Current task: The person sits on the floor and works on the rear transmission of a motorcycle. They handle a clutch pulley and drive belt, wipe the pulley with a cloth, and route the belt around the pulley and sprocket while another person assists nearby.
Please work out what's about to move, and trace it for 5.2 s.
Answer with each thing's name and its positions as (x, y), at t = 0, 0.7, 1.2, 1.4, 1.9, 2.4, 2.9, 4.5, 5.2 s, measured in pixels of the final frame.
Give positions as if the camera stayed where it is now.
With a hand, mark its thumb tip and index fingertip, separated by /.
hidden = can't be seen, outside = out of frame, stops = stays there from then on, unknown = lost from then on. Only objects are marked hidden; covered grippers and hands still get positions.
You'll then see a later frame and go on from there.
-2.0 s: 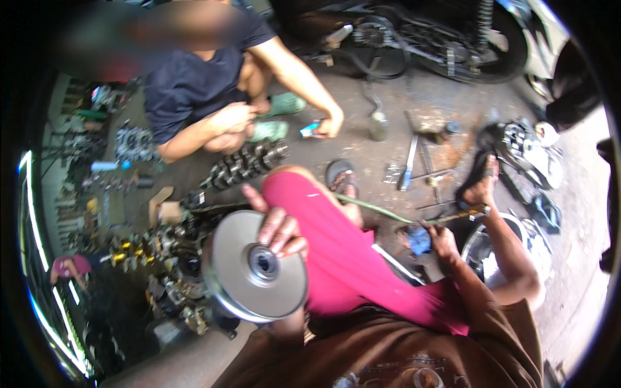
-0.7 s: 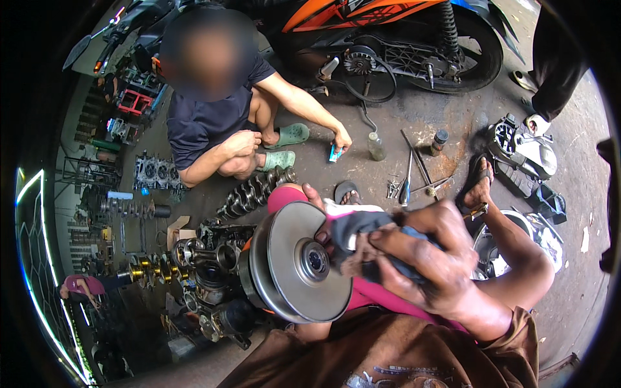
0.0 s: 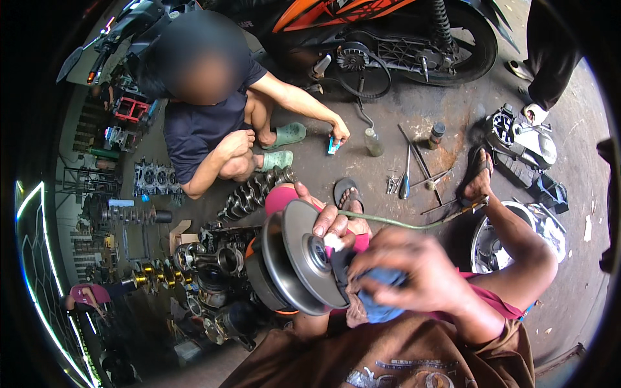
steel clutch pulley with orange plate: (294, 260) (320, 252) (331, 195) (339, 161) (358, 157) (369, 151) (370, 126) (355, 108) (368, 105)
blue and pink rag: (372, 286) (433, 220) (436, 237) hidden hidden hidden hidden hidden hidden
black toothed drive belt: (367, 76) (367, 76) (367, 76) (367, 76) (367, 76) (367, 76) (367, 76) (364, 76) (386, 75)
left hand: (286, 213)/(304, 185) (306, 206)/(312, 172) (321, 159)/(331, 133) (333, 133)/(344, 111) (358, 130)/(358, 110) (362, 124)/(374, 109) (358, 96)/(370, 81) (333, 91)/(344, 86) (350, 91)/(364, 94)
right hand: (380, 281)/(370, 264) (433, 207)/(445, 210) (431, 230)/(441, 228) (433, 242)/(439, 236) (430, 214)/(433, 210) (415, 157)/(418, 155) (405, 151)/(409, 147) (385, 99)/(390, 94) (404, 109)/(408, 105)

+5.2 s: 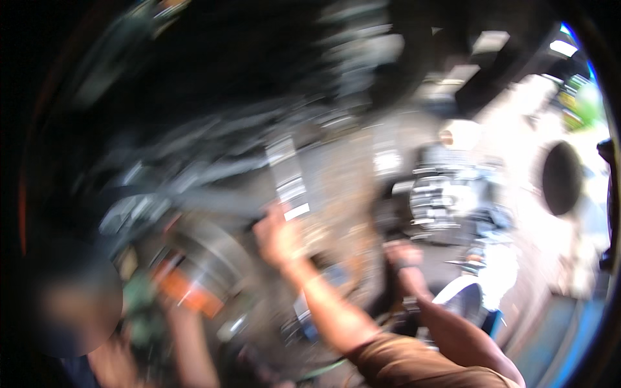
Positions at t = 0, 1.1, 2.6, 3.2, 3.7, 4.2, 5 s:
steel clutch pulley with orange plate: (202, 267) (236, 246) (257, 232) (255, 241) (257, 249) (256, 259) (259, 268)
black toothed drive belt: (209, 199) (189, 206) (193, 201) (211, 207) (220, 217) (225, 227) (211, 238)
left hand: (163, 262)/(190, 240) (223, 269)/(198, 205) (223, 233)/(217, 213) (203, 236)/(215, 222) (195, 246)/(205, 230) (185, 260)/(205, 235) (179, 264)/(200, 243)
right hand: (262, 222)/(266, 211) (274, 241)/(275, 222) (292, 230)/(297, 225) (301, 237)/(297, 235) (309, 250)/(299, 246) (303, 267)/(298, 261) (315, 291)/(297, 277)

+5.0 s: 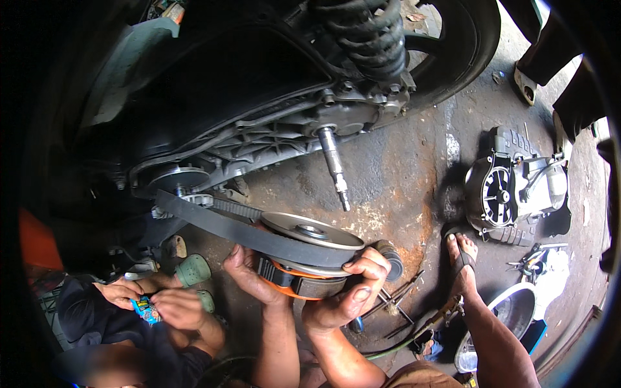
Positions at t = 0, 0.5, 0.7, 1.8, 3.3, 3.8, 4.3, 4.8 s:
steel clutch pulley with orange plate: (309, 257) (328, 242) (330, 243) (338, 237) (334, 203) (333, 195) (343, 192) (342, 186)
black toothed drive belt: (250, 233) (260, 213) (258, 213) (267, 205) (269, 188) (263, 183) (268, 181) (268, 175)
left hand: (228, 248)/(251, 228) (264, 236)/(276, 222) (274, 238)/(283, 223) (296, 230)/(283, 219) (254, 212)/(282, 190) (269, 182)/(277, 176) (281, 178)/(281, 181) (268, 197)/(288, 187)
right hand: (362, 290)/(348, 270) (393, 265)/(367, 257) (398, 265)/(371, 256) (295, 282)/(373, 245) (394, 185)/(378, 183) (405, 172)/(378, 177) (423, 177)/(383, 176) (432, 167)/(383, 164)

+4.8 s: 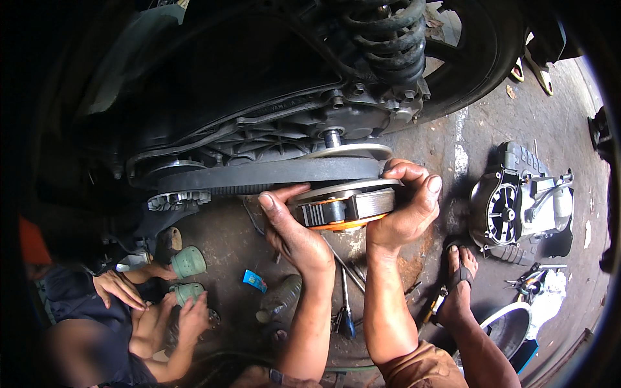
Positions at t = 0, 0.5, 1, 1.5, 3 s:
steel clutch pulley with orange plate: (345, 191) (337, 164) (347, 156) (352, 152) (328, 147)
black toothed drive belt: (269, 175) (262, 156) (259, 157) (257, 152) (247, 143)
left hand: (267, 199)/(290, 189) (251, 161)/(247, 157) (256, 156)/(273, 162) (244, 160)/(257, 152) (349, 316)/(357, 320)
right hand: (440, 181)/(390, 173) (409, 135)/(379, 144) (350, 183)/(375, 166) (349, 179)/(394, 158) (405, 353)/(415, 347)

